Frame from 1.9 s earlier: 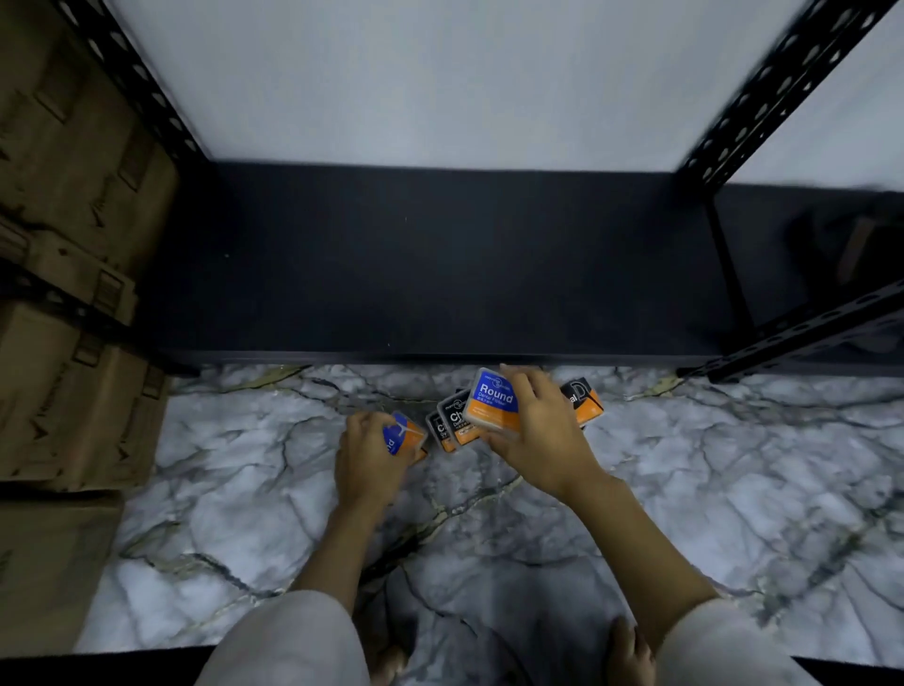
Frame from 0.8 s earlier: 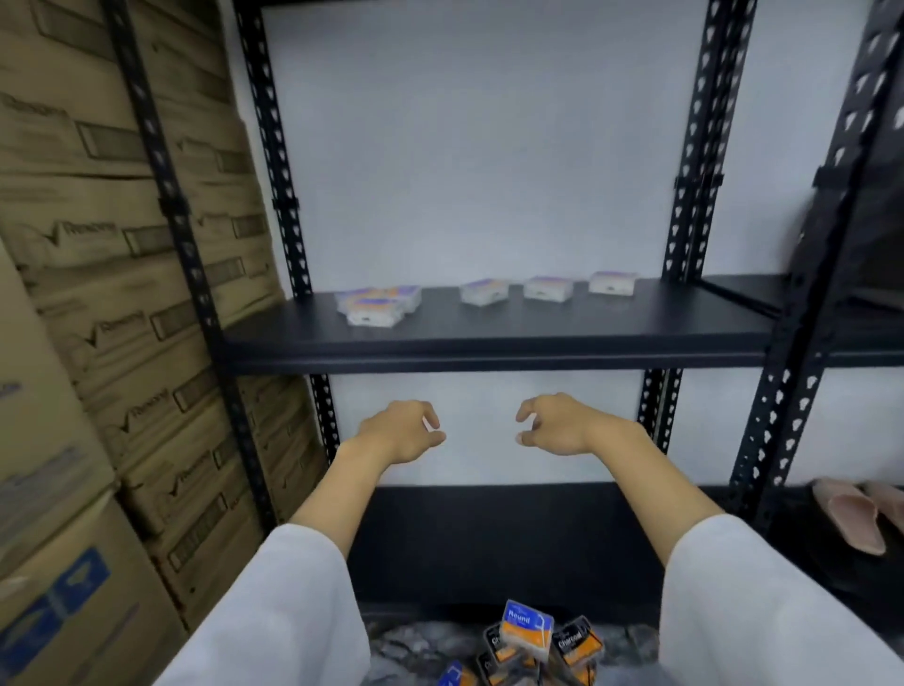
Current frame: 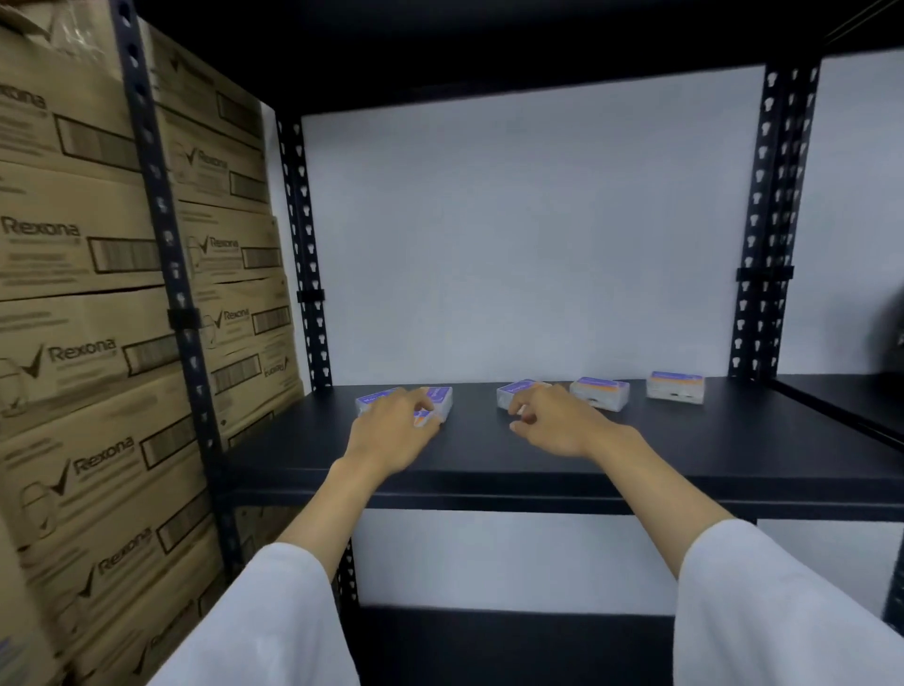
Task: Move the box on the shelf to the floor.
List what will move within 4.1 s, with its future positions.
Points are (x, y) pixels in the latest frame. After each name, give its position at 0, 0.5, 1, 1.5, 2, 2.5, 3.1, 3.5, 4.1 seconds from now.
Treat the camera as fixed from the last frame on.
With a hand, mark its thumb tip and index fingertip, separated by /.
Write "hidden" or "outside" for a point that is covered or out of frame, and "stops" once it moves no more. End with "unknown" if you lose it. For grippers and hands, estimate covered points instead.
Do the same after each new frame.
blue and orange Round floss box: (418, 414) (418, 414) (418, 419) (415, 430) (437, 454) outside outside outside outside
purple and orange Smooth floss box: (516, 393) (509, 394) (497, 403) (498, 423) (533, 450) (700, 680) outside outside outside
left hand: (436, 412)/(430, 409) (451, 416)/(430, 391) (443, 417)/(429, 409) (434, 442)/(432, 414) (448, 472)/(445, 430) outside/(560, 637) outside outside outside
right hand: (513, 422)/(513, 424) (502, 395)/(505, 379) (484, 410)/(495, 388) (484, 442)/(494, 413) (523, 468)/(527, 425) outside/(670, 610) outside outside outside

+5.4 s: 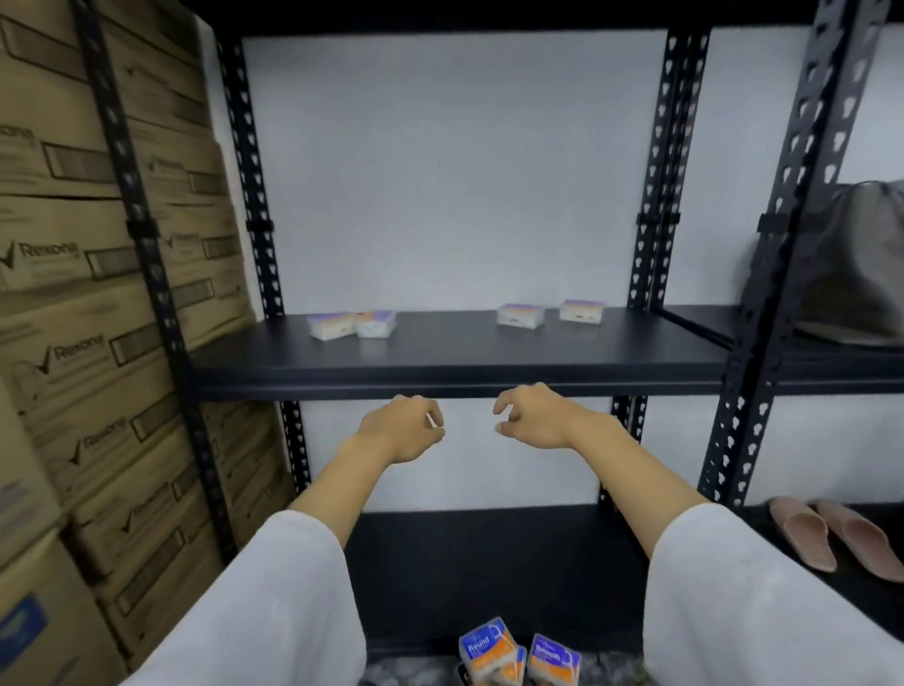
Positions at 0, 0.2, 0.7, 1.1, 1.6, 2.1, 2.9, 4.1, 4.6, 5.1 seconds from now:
blue and orange floss box: (332, 325) (332, 325) (332, 325) (342, 322) (344, 325) (343, 331) (346, 334) (431, 653) outside outside
purple and orange Smooth floss box: (376, 322) (376, 322) (376, 322) (374, 322) (381, 327) (399, 331) (418, 340) (547, 636) (546, 650) (546, 647)
left hand: (440, 420)/(440, 419) (412, 367)/(414, 370) (340, 330)/(341, 321) (339, 320)/(334, 302) (336, 328)/(338, 314) (347, 330)/(343, 312) (356, 338)/(350, 319) (446, 664)/(430, 641) outside outside/(432, 669)
right hand: (495, 420)/(492, 408) (465, 368)/(464, 361) (395, 325)/(391, 315) (369, 327)/(375, 305) (368, 331)/(391, 315) (382, 332)/(400, 310) (405, 350)/(399, 326) (536, 641)/(537, 602) (535, 656)/(539, 618) (543, 666)/(544, 617)

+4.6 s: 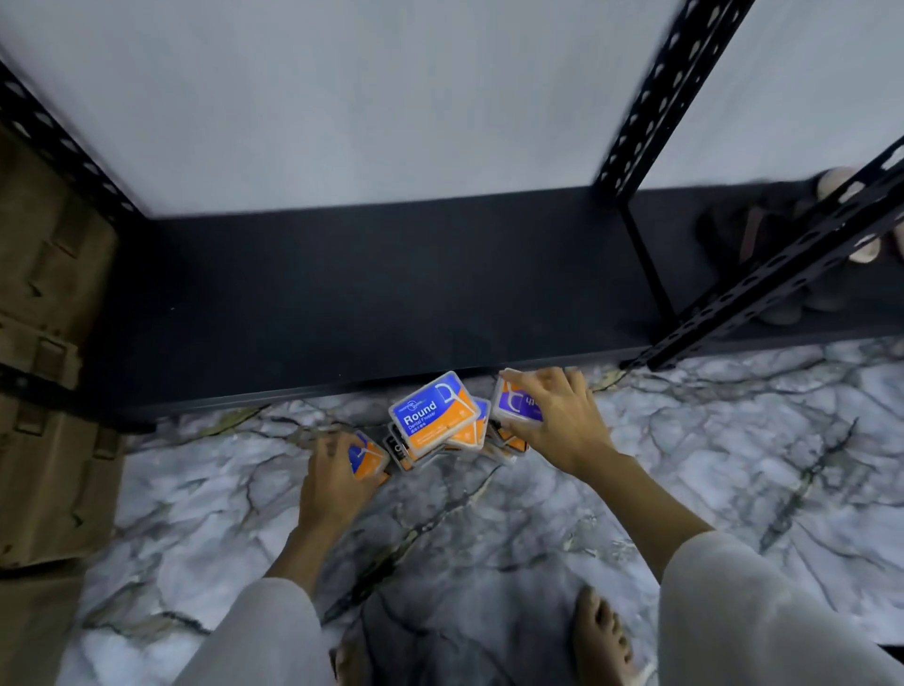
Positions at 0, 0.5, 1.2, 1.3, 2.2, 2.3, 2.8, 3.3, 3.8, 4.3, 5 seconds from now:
blue and orange floss box: (366, 457) (357, 475) (355, 499) stops
purple and orange Smooth floss box: (518, 402) (522, 404) (533, 420) stops
purple and orange Smooth floss box: outside outside outside outside outside outside outside hidden hidden hidden (340, 455)
blue and orange Round floss box: outside outside outside outside outside outside outside outside hidden hidden (567, 396)
left hand: (389, 468)/(363, 447) (357, 456)/(355, 434) (413, 369)/(394, 337) (474, 314)/(439, 260) unknown
right hand: (504, 412)/(511, 362) (515, 429)/(520, 364) (658, 389)/(638, 335) (750, 355)/(711, 286) unknown

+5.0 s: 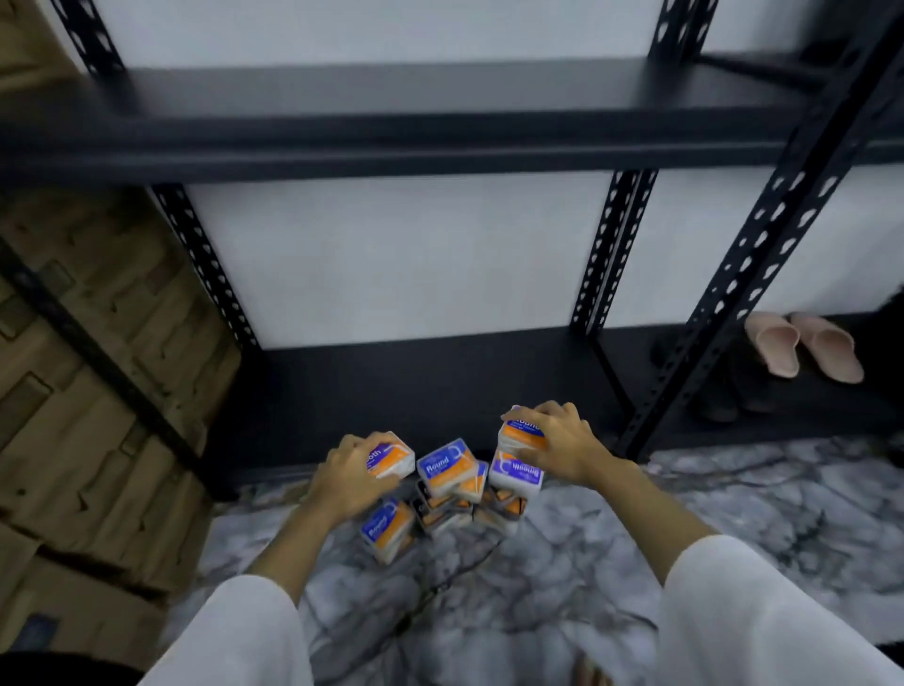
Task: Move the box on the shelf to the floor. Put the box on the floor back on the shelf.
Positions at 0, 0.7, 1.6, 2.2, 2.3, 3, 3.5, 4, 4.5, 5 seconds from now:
blue and orange Round floss box: (446, 465) (446, 465) (453, 464) (456, 450) (456, 439) (452, 274) (404, 21) (500, 39) (545, 37) (551, 39)
purple and orange Smooth floss box: (390, 458) (391, 506) (386, 515) stops
blue and orange Round floss box: (523, 434) (513, 460) (515, 457) (526, 443) (533, 433) (581, 273) (551, 7) (625, 28) (631, 30) (622, 36)
left hand: (399, 480)/(395, 442) (401, 527)/(388, 497) (462, 488)/(451, 447) (459, 474)/(454, 431) (459, 465)/(454, 420) (455, 310)/(452, 235) (410, 83)/outside (498, 74)/outside (538, 51)/(550, 1) (544, 47)/(552, 2)
right hand: (514, 449)/(505, 411) (507, 470)/(504, 431) (513, 476)/(518, 429) (523, 465)/(527, 417) (527, 457)/(533, 406) (574, 302)/(571, 220) (544, 66)/outside (614, 65)/outside (626, 58)/outside (631, 51)/outside

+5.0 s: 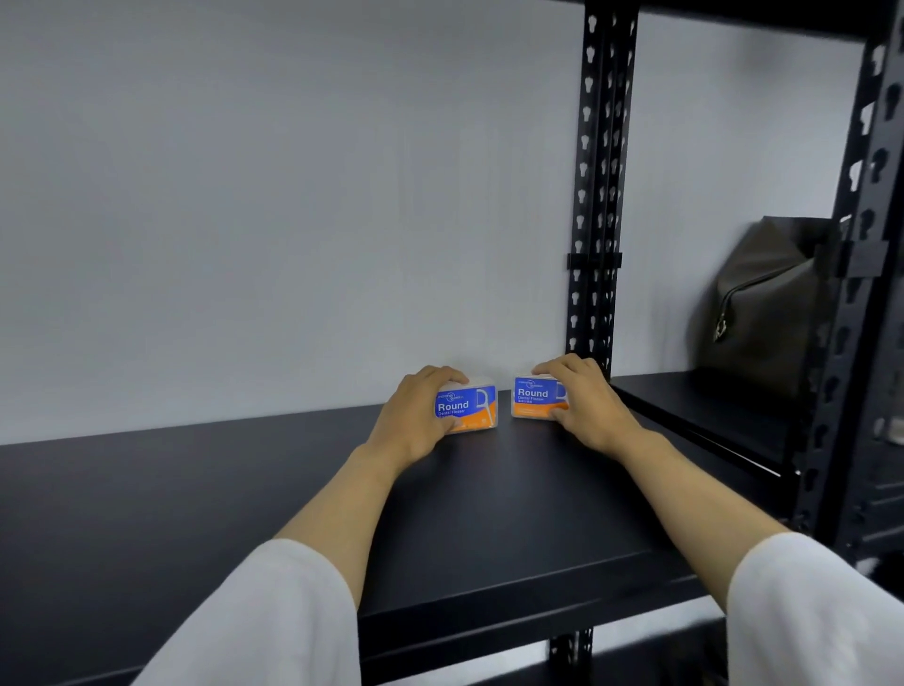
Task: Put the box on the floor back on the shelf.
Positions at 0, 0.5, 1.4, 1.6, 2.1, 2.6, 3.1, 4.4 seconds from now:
blue and orange Round floss box: outside outside outside outside outside outside outside (90, 639)
purple and orange Smooth floss box: outside outside outside outside outside outside outside (424, 605)
left hand: (460, 418)/(462, 378) (475, 419)/(464, 375) outside outside outside outside outside outside/(101, 544)
right hand: (550, 410)/(536, 366) (542, 403)/(538, 362) outside outside outside outside outside (420, 672)/(425, 491)

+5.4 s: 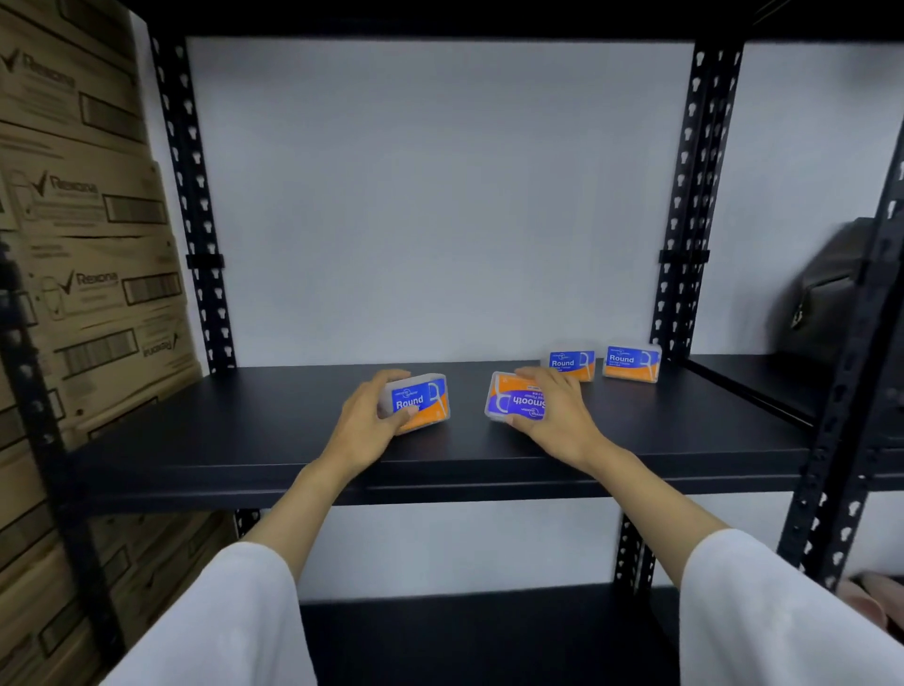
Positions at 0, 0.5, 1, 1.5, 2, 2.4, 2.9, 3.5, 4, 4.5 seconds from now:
blue and orange Round floss box: (418, 402) (517, 390) (582, 378) stops
purple and orange Smooth floss box: (516, 399) (638, 390) (666, 388) (527, 398) (470, 408) (474, 410) (473, 412) (457, 415) (470, 390) (475, 393)
left hand: (413, 408)/(409, 379) (509, 394)/(510, 372) (571, 384)/(570, 353) (398, 423)/(390, 418) (385, 420)/(383, 415) stops
right hand: (504, 416)/(519, 370) (628, 411)/(641, 364) (649, 411)/(666, 361) (516, 419)/(527, 367) (452, 394)/(488, 377) (473, 437)/(446, 406) (464, 439)/(446, 400) (446, 433)/(446, 393) (450, 417)/(462, 369) (457, 410)/(467, 371)

